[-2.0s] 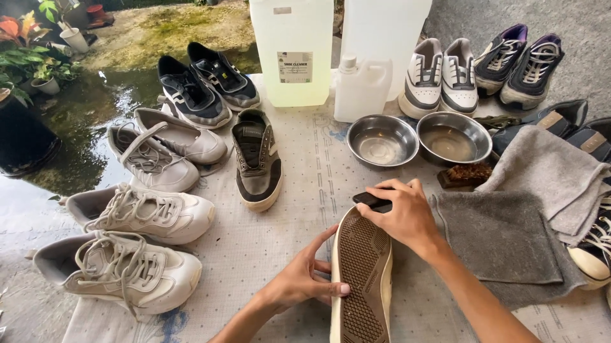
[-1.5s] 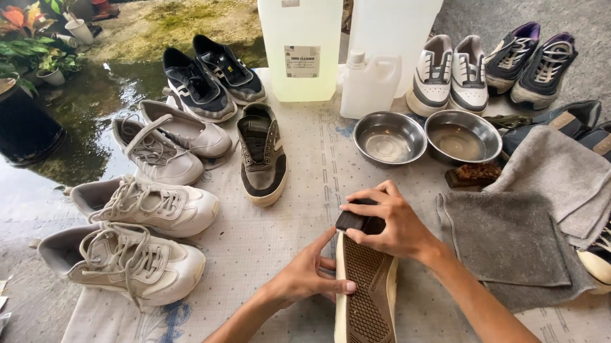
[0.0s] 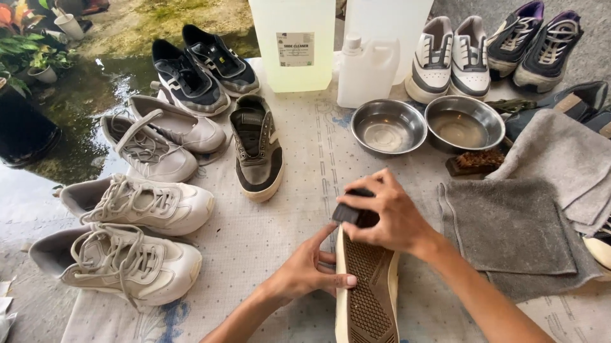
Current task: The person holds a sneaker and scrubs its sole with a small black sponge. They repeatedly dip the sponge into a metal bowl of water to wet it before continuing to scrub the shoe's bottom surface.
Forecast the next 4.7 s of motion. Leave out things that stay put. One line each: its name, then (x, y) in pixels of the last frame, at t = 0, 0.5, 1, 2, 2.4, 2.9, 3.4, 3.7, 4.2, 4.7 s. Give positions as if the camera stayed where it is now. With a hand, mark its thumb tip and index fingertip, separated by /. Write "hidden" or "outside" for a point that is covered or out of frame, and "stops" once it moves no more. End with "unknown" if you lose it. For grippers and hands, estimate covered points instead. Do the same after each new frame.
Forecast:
small black scrubbing sponge: (356, 211) (358, 217) (364, 217) (372, 207) (371, 210) (374, 202) (370, 214) (368, 220) (385, 191) (373, 220)
right hand: (344, 229)/(340, 201) (351, 238)/(339, 208) (357, 238)/(344, 209) (363, 226)/(357, 196) (362, 229)/(355, 199) (364, 220)/(363, 190) (368, 232)/(355, 208) (364, 239)/(348, 214) (373, 207)/(372, 183) (370, 240)/(355, 214)

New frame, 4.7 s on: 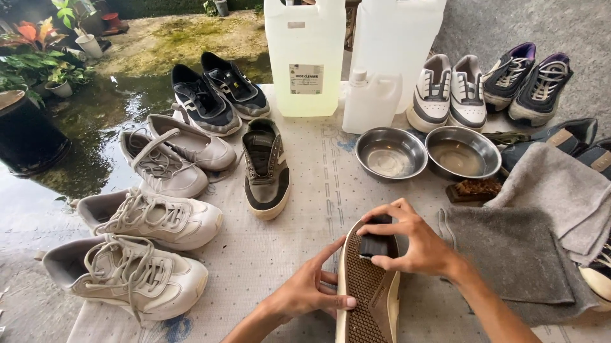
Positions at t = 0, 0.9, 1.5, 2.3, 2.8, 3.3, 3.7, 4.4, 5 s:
small black scrubbing sponge: (376, 241) (387, 224) (387, 223) (385, 235) (387, 241) (393, 225) (393, 232) (388, 240) (395, 236)
right hand: (374, 261)/(359, 235) (379, 245)/(375, 217) (376, 241)/(375, 213) (380, 257)/(369, 229) (388, 263)/(371, 236) (386, 246)/(380, 217) (387, 250)/(381, 221) (386, 263)/(372, 234) (390, 258)/(381, 231)

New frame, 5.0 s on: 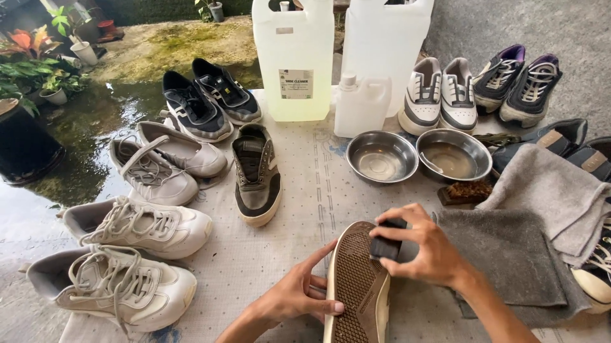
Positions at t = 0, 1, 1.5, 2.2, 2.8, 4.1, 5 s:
small black scrubbing sponge: (388, 241) (391, 231) (386, 223) (378, 221) (389, 237) (385, 248) (391, 253)
right hand: (382, 264)/(373, 236) (384, 253)/(376, 226) (377, 243)/(373, 217) (368, 240)/(367, 212) (384, 258)/(372, 232) (379, 273)/(368, 243) (388, 280)/(375, 250)

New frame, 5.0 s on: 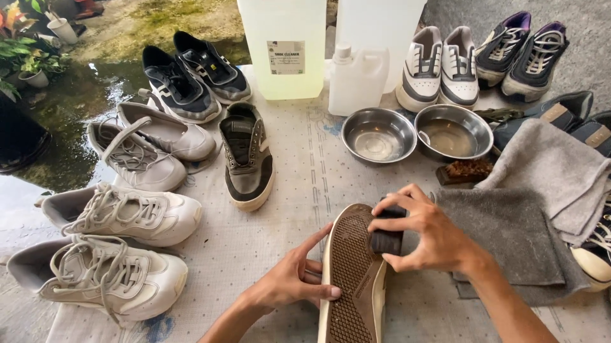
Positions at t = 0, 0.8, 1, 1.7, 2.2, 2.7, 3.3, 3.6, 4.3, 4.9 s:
small black scrubbing sponge: (388, 234) (393, 231) (397, 220) (393, 233) (394, 234) (394, 223) (392, 216) (391, 208) (379, 206) (386, 199)
right hand: (384, 261)/(371, 232) (385, 257)/(375, 228) (387, 245)/(383, 213) (389, 259)/(377, 233) (392, 261)/(376, 234) (390, 248)/(378, 221) (385, 239)/(376, 212) (380, 227)/(376, 201) (366, 222)/(367, 196) (371, 219)/(372, 191)

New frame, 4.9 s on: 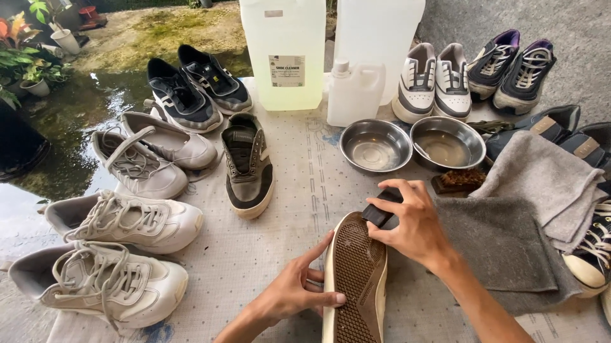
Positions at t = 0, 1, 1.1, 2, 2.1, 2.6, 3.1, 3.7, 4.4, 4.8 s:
small black scrubbing sponge: (383, 208) (386, 209) (382, 210) (385, 207) (387, 206) (367, 214) (382, 210) (376, 210) (363, 216) (353, 229)
left hand: (342, 301)/(331, 232) (341, 301)/(333, 233) (342, 304)/(334, 233) outside (320, 313)/(339, 300) (345, 272)/(333, 231) (343, 279)/(336, 230) (340, 276)/(338, 231) (340, 274)/(326, 223) (339, 272)/(320, 218)
right hand: (368, 227)/(369, 199) (370, 223)/(374, 201) (367, 223)/(374, 200) (370, 217)/(375, 200) (371, 215)/(378, 199) (353, 227)/(355, 209) (366, 217)/(375, 206) (359, 218)/(367, 199) (350, 232)/(350, 205) (341, 250)/(337, 216)

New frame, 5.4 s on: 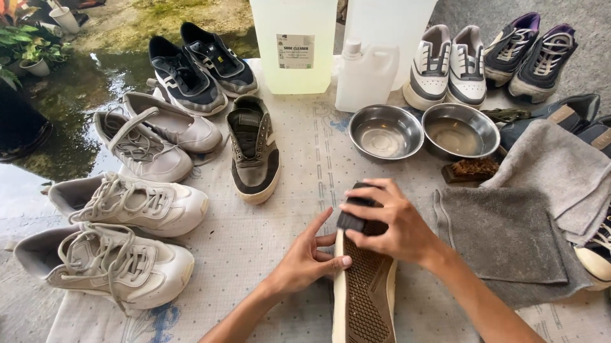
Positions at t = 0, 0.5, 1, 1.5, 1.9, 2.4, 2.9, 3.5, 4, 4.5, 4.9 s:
small black scrubbing sponge: (361, 214) (357, 214) (370, 196) (364, 207) (354, 226) (359, 218) (363, 207) (366, 215) (368, 200) (367, 207) (373, 197)
left hand: (346, 261)/(328, 207) (347, 259)/(339, 218) (348, 263)/(345, 217) (348, 261)/(343, 216) (349, 264)/(348, 222) (347, 263)/(342, 218) stops
right hand: (349, 236)/(343, 208) (347, 235)/(339, 207) (356, 210)/(362, 186) (348, 223)/(347, 196) (350, 254)/(335, 224) (348, 243)/(338, 213) (351, 221)/(347, 197) (352, 232)/(345, 206) (353, 211)/(352, 189) (354, 224)/(350, 200) (358, 204)/(362, 184)

